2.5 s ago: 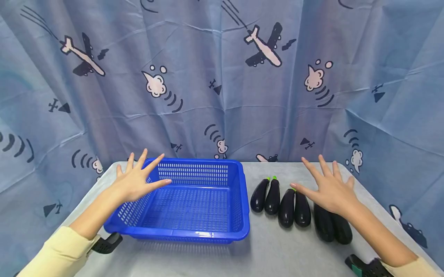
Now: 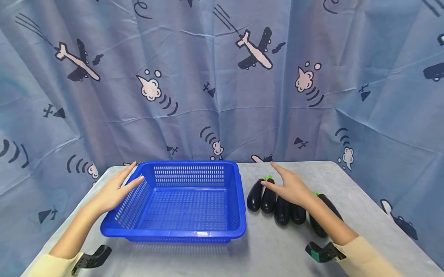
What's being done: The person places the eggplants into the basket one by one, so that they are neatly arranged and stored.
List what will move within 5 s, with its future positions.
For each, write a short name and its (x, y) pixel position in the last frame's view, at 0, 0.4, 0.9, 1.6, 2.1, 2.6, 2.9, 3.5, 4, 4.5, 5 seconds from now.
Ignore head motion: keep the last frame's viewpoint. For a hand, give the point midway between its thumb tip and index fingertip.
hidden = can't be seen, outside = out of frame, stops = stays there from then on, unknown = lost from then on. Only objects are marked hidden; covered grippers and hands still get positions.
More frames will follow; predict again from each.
left hand: (147, 170) (139, 172) (136, 175) (134, 181) (136, 182) (138, 185) (135, 185) stops
right hand: (274, 172) (271, 172) (268, 173) (266, 173) (264, 174) (260, 176) (258, 177) (257, 184) (254, 184) (253, 183) (253, 180)

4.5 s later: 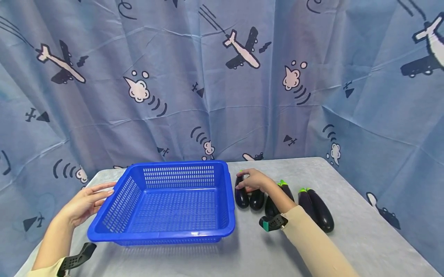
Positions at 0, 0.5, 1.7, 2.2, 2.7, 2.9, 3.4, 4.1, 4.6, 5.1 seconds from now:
dark purple eggplant with green stem: (241, 192) (240, 188) (240, 176) (240, 171) (232, 168) (226, 166) (215, 167) (200, 170) (193, 171) (182, 174)
right hand: (244, 181) (244, 178) (247, 165) (246, 159) (238, 155) (233, 154) (221, 155) (206, 157) (199, 159) (188, 162)

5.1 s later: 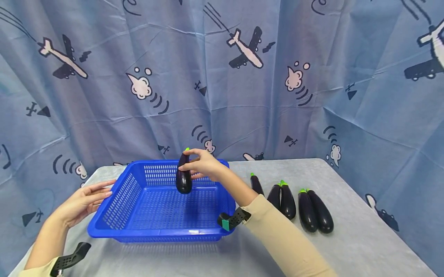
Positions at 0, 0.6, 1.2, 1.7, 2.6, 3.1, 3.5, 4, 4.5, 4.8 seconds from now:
dark purple eggplant with green stem: (184, 172) (172, 175) (160, 176) (150, 180) (144, 199) (136, 209) (136, 209) (138, 209) (151, 209) (151, 209)
right hand: (189, 161) (181, 162) (169, 163) (161, 167) (152, 188) (152, 200) (151, 197) (151, 197) (156, 191) (157, 191)

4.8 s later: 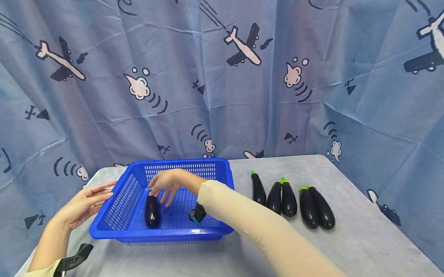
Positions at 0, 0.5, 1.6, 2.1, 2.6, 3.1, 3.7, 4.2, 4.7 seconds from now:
right hand: (157, 191) (157, 188) (163, 174) (174, 166) (189, 167) (200, 166) (212, 163) (229, 155) (249, 149)

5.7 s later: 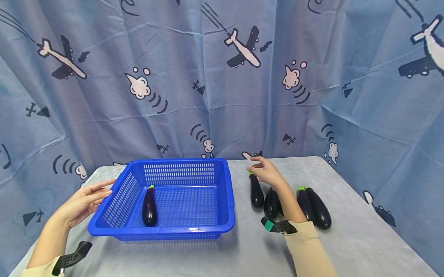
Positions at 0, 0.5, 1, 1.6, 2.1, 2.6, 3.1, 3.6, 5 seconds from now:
dark purple eggplant with green stem: (257, 192) (257, 192) (238, 190) (236, 189) (237, 189) (237, 183) (239, 178) (241, 171) (236, 162)
right hand: (257, 163) (257, 170) (252, 177) (243, 178) (245, 178) (247, 173) (250, 170) (251, 165) (245, 154)

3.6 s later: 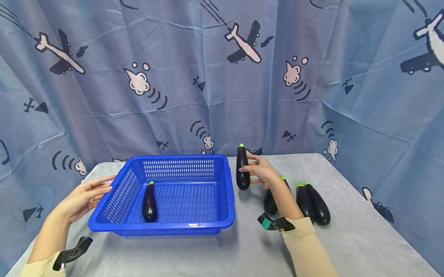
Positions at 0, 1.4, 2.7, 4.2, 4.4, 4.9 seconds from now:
dark purple eggplant with green stem: (243, 168) (235, 159) (219, 161) (191, 161) (186, 164) (173, 172)
right hand: (251, 162) (245, 151) (227, 153) (198, 154) (192, 157) (179, 165)

